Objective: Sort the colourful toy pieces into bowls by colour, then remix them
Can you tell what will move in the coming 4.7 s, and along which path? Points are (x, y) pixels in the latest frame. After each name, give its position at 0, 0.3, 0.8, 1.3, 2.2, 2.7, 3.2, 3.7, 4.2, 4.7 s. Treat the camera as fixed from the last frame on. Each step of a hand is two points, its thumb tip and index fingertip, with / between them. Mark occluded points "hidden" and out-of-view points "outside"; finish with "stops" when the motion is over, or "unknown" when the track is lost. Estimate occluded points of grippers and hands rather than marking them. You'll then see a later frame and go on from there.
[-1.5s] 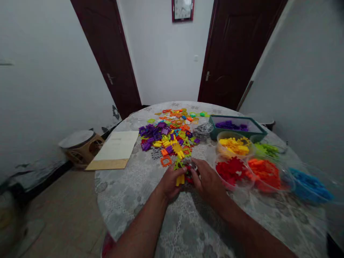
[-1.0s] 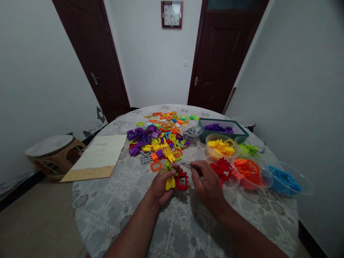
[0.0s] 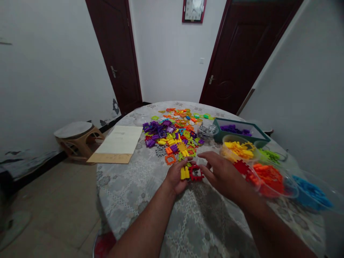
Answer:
red toothed frame piece: (196, 173) (197, 172) (223, 162) hidden hidden hidden hidden hidden hidden hidden
yellow ridged piece: (185, 173) (184, 172) (184, 171) (187, 176) (192, 251) hidden hidden hidden hidden hidden
lime green toy piece: (189, 165) (188, 164) (188, 164) (193, 167) (226, 153) hidden hidden hidden hidden hidden
grey gear piece: hidden hidden (193, 172) (197, 178) (194, 177) (186, 176) (183, 170) (175, 161) (176, 162) (178, 164)
yellow ridged block: hidden hidden hidden hidden (184, 150) (184, 150) (184, 150) (183, 150) (192, 152) (223, 141)
left hand: (187, 159)/(191, 159) (186, 159)/(190, 157) (187, 159)/(190, 157) (192, 160)/(197, 162) (196, 166)/(197, 166) (188, 163)/(187, 161) (180, 160)/(183, 158) (174, 163)/(167, 150) (176, 160)/(171, 151) (176, 160)/(173, 151)
right hand: (201, 165)/(196, 157) (198, 178)/(192, 166) (230, 162)/(225, 160) (225, 165)/(218, 156) (235, 156)/(232, 153) outside/(193, 250) (196, 195)/(189, 193) (186, 158)/(186, 149) (194, 157)/(191, 146) (221, 145)/(222, 136)

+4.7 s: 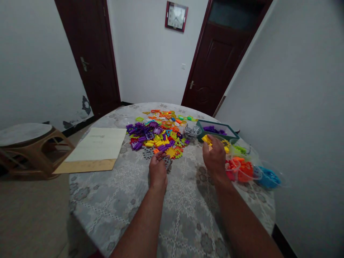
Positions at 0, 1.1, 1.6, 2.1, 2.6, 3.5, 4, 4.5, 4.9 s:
grey gear piece: (168, 164) hidden (177, 161) (183, 170) (199, 129) hidden hidden hidden hidden
handful of mostly purple pieces: hidden hidden hidden hidden hidden (142, 130) (143, 130) (146, 131) (152, 133)
right hand: (206, 143)/(206, 135) (216, 179)/(218, 184) (213, 167)/(210, 165) (191, 172)/(184, 169) (205, 129)/(203, 129) (167, 168)/(170, 155) stops

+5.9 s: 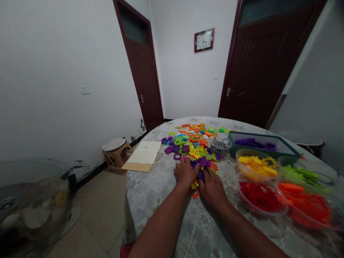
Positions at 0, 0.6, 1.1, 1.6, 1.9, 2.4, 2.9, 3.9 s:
handful of mostly purple pieces: (199, 168) (201, 180) (201, 176) (203, 173) (205, 173) (206, 174) (208, 174) (205, 172)
handful of grey, yellow and purple pieces: hidden (200, 195) (201, 193) (193, 207) stops
orange toothed ring piece: (195, 194) (210, 198) stops
left hand: (198, 165)/(190, 161) (197, 168)/(193, 160) (203, 187)/(197, 166) (206, 182)/(202, 166) (209, 180)/(204, 164) (209, 175)/(206, 166) (208, 174)/(206, 167) (203, 172)/(200, 166)
right hand: (202, 179)/(202, 170) (215, 189)/(211, 174) (210, 190)/(208, 179) (209, 186)/(206, 177) (210, 184)/(206, 176) (214, 187)/(206, 174) (217, 181)/(211, 172) (218, 178)/(214, 172)

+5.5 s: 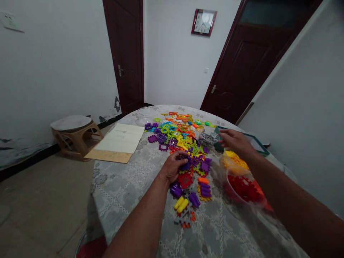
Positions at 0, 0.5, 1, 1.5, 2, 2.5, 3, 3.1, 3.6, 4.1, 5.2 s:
red toothed square piece: (185, 180) (185, 180) (185, 180) (185, 180) (185, 180) (180, 179) (239, 173) hidden hidden hidden hidden
right hand: (220, 136)/(219, 133) (196, 158)/(193, 152) (232, 137)/(230, 130) (194, 152)/(192, 151) (238, 134)/(237, 128) (185, 189)/(181, 188) (246, 176)/(243, 170) (250, 176)/(248, 170) (198, 180)/(191, 171) (198, 174)/(194, 170) (232, 171)/(225, 165)

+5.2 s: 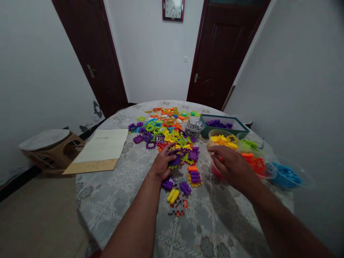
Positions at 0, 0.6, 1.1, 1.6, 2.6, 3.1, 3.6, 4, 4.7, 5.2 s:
handful of mostly purple pieces: (175, 160) (177, 162) (174, 159) (179, 157) (213, 124) hidden hidden hidden hidden hidden
lime green gear piece: hidden hidden (174, 166) (176, 168) (179, 158) (180, 161) (234, 137) hidden hidden hidden
handful of grey, yellow and purple pieces: (173, 196) (173, 196) (173, 196) (173, 196) (173, 196) (173, 196) (173, 196) (173, 196) (180, 190) (187, 172)
left hand: (178, 158)/(175, 144) (180, 160)/(179, 145) (173, 162)/(174, 146) (180, 163)/(180, 144) (178, 157)/(178, 147) (180, 157)/(183, 151) (173, 149)/(176, 146) (173, 149)/(172, 145) (189, 204)/(188, 180) (189, 178)/(192, 167)
right hand: (214, 156)/(207, 152) (185, 148)/(182, 147) (223, 122)/(225, 114) (182, 168)/(178, 162) (217, 127)/(212, 122) (185, 167)/(177, 164) (237, 145)/(232, 142) (242, 147)/(235, 142) (195, 184)/(191, 171) (195, 182)/(194, 172)

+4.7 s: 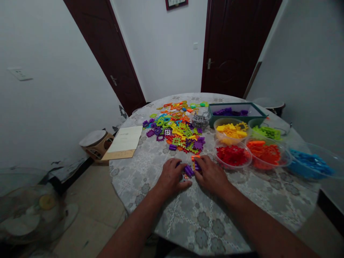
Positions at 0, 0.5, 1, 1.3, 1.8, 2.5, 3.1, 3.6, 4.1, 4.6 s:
handful of grey, yellow and purple pieces: (183, 174) (190, 160) (186, 146) (186, 151) (184, 149) (184, 158) (181, 157) (182, 152) stops
purple ridged piece: (197, 167) (199, 167) (197, 164) (199, 165) (199, 159) (200, 157) (202, 155) (209, 143) hidden hidden
yellow gear piece: hidden hidden hidden hidden (193, 154) (196, 155) (187, 148) (190, 142) (189, 141) (209, 133)
left hand: (190, 185)/(189, 166) (191, 165)/(194, 155) (187, 149)/(188, 146) (186, 152)/(188, 149) (184, 146)/(184, 144) (188, 152)/(187, 150) (185, 150)/(184, 146) (184, 146)/(185, 143) (184, 146)/(187, 144) (185, 146)/(187, 145)
right hand: (196, 170)/(194, 159) (197, 168)/(197, 160) (197, 168)/(197, 159) (197, 166)/(196, 159) (195, 160)/(195, 152) (200, 153)/(197, 149) (197, 158)/(200, 147) (212, 146)/(211, 147) (201, 136)/(198, 134) (213, 131)/(210, 128)

